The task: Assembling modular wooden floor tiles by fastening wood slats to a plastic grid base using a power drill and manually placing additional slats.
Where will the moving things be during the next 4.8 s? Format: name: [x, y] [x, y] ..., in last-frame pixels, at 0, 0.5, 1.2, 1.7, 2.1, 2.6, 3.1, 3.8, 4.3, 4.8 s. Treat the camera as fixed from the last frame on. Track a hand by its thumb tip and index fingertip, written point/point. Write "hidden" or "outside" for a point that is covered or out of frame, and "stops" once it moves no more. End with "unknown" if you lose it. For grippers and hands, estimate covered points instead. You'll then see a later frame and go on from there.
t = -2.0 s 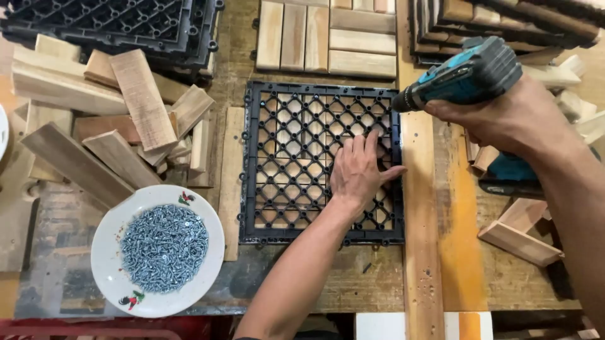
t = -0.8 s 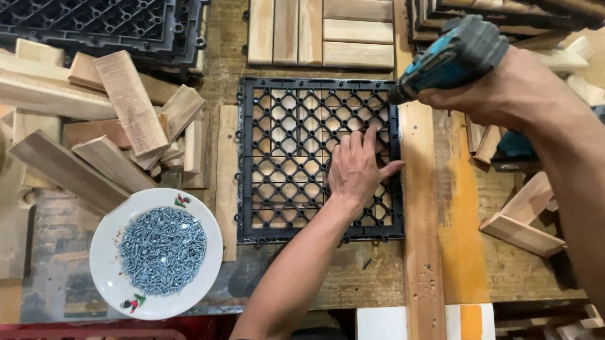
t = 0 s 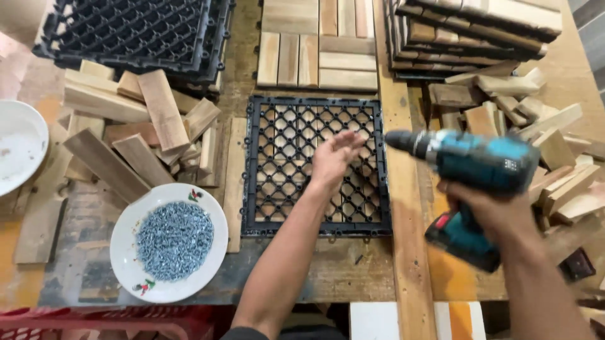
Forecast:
teal and black cordless drill: [477, 165] [451, 198] [449, 207] [451, 123] [435, 102] [419, 84] [420, 94] [399, 85] [435, 128] [459, 202]
left hand: [347, 153]/[356, 133] [358, 143]/[357, 134] [364, 146]/[366, 140] [397, 178]/[347, 131] [398, 178]/[347, 131] [397, 179]/[351, 134] [294, 190]/[283, 167] [186, 237]/[183, 234] [317, 173]/[319, 165] [353, 154]/[359, 159]
right hand: [443, 189]/[454, 175] [421, 212]/[429, 197] [430, 210]/[440, 182] [433, 155]/[437, 145] [427, 136]/[425, 127] [425, 124]/[425, 119] [426, 134]/[418, 119] [417, 125]/[405, 111] [421, 160]/[433, 95] [426, 213]/[432, 200]

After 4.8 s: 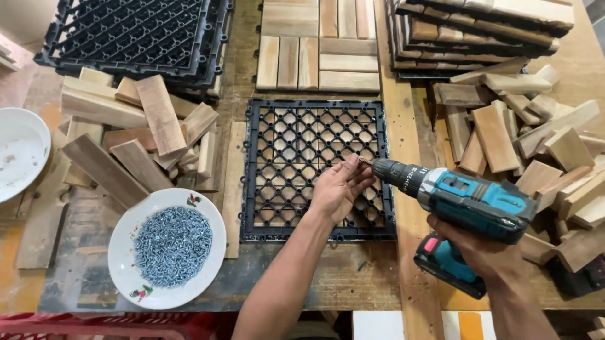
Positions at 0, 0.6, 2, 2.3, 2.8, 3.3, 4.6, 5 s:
teal and black cordless drill: [468, 206] [475, 193] [423, 118] [420, 116] [433, 135] [487, 172] [475, 225] [472, 164]
left hand: [355, 156]/[361, 162] [369, 157]/[380, 173] [394, 191]/[349, 145] [394, 189]/[352, 145] [204, 240]/[180, 226] [163, 238]/[166, 228] [376, 173]/[383, 186] [349, 175]/[355, 170]
right hand: [432, 218]/[439, 204] [456, 217]/[468, 187] [430, 156]/[436, 151] [430, 151]/[425, 131] [424, 177]/[422, 152] [454, 192]/[464, 177] [446, 250]/[454, 208] [441, 185]/[463, 178]

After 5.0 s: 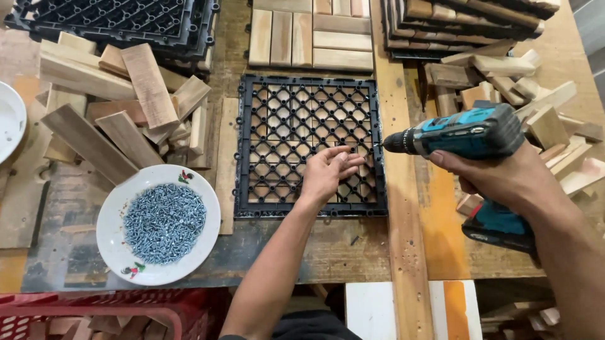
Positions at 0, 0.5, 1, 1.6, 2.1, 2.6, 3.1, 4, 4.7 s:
teal and black cordless drill: [465, 137] [439, 129] [428, 113] [471, 219] [471, 236] [469, 195] [439, 168] [455, 251] [447, 242]
handful of small silver screws: hidden hidden hidden [347, 187] [357, 199] hidden hidden hidden [336, 204]
left hand: [344, 153]/[350, 149] [338, 157]/[349, 151] [348, 153]/[351, 156] [356, 158]/[360, 164] [374, 168]/[378, 176] [337, 165]/[343, 162] [336, 169]/[341, 165] [345, 167]/[348, 179] [335, 168]/[355, 188]
right hand: [436, 157]/[456, 152] [413, 153]/[431, 147] [404, 144]/[421, 141] [439, 226]/[446, 246] [442, 252]/[460, 209] [437, 213]/[452, 184] [415, 199]/[420, 166] [421, 258]/[428, 248] [420, 261]/[434, 215]

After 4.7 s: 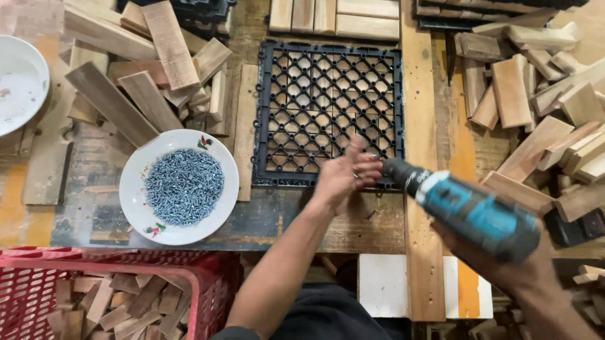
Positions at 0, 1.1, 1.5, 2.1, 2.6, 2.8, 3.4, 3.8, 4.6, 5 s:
teal and black cordless drill: [471, 215] [484, 200] [482, 182] [455, 148] [441, 131] [443, 152] [482, 217] [475, 228] [406, 156] [394, 147]
left hand: [357, 138]/[376, 161] [361, 142]/[378, 137] [342, 154]/[359, 149] [331, 166]/[339, 141] [331, 153]/[336, 143] [335, 147]/[339, 146] [342, 162]/[347, 164] [353, 177]/[356, 184] [354, 184]/[321, 132] [355, 187]/[321, 134]
right hand: [442, 233]/[459, 188] [447, 211]/[459, 197] [444, 203]/[441, 180] [423, 175]/[438, 134] [421, 166]/[420, 137] [420, 180]/[434, 146] [442, 232]/[449, 216] [453, 253]/[441, 201] [384, 188]/[386, 154] [382, 183]/[378, 152]

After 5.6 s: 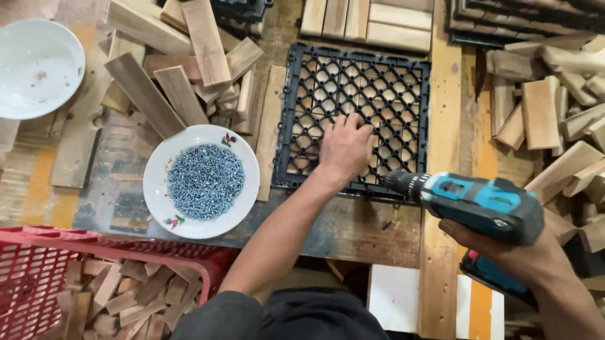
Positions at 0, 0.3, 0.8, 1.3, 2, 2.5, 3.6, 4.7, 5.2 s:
teal and black cordless drill: [477, 206] [495, 219] [492, 222] [460, 221] [407, 165] [392, 154] [430, 207] [409, 182] [369, 161]
left hand: [379, 140]/[369, 137] [366, 126]/[367, 136] [350, 160]/[352, 153] [338, 164]/[345, 171] [356, 191]/[332, 144] [330, 182]/[319, 150] [271, 176]/[284, 173] [271, 178]/[311, 173] [222, 191]/[204, 179]
right hand: [444, 225]/[452, 194] [459, 233]/[466, 214] [454, 232]/[463, 211] [422, 241]/[426, 191] [387, 198]/[395, 156] [379, 191]/[376, 160] [394, 227]/[405, 181] [389, 215]/[386, 168] [358, 194]/[360, 149]

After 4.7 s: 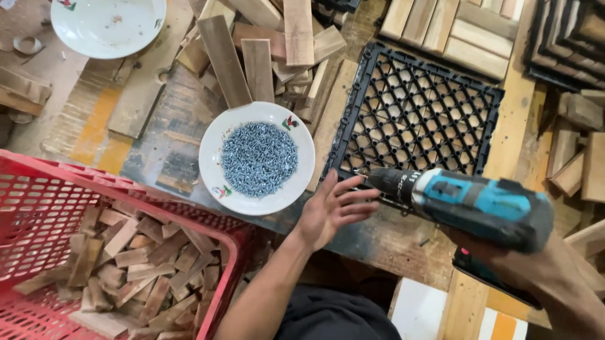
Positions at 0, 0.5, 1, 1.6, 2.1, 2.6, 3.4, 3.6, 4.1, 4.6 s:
teal and black cordless drill: [477, 208] [440, 179] [411, 147] [436, 183] [505, 218] [494, 218] [465, 133] [439, 123] [405, 98] [438, 148]
left hand: [333, 173]/[363, 177] [275, 175]/[257, 159] [278, 175]/[271, 171] [255, 157]/[252, 145] [329, 154]/[340, 156] [346, 162]/[361, 162] [375, 206]/[391, 192] [373, 206]/[384, 192] [360, 192]/[367, 183] [345, 160]/[346, 153]
right hand: [449, 236]/[452, 189] [424, 209]/[429, 165] [423, 182]/[408, 152] [436, 219]/[432, 179] [455, 233]/[466, 220] [446, 232]/[456, 194] [442, 173]/[438, 130] [422, 162]/[422, 130] [412, 142]/[409, 121] [423, 183]/[431, 128]

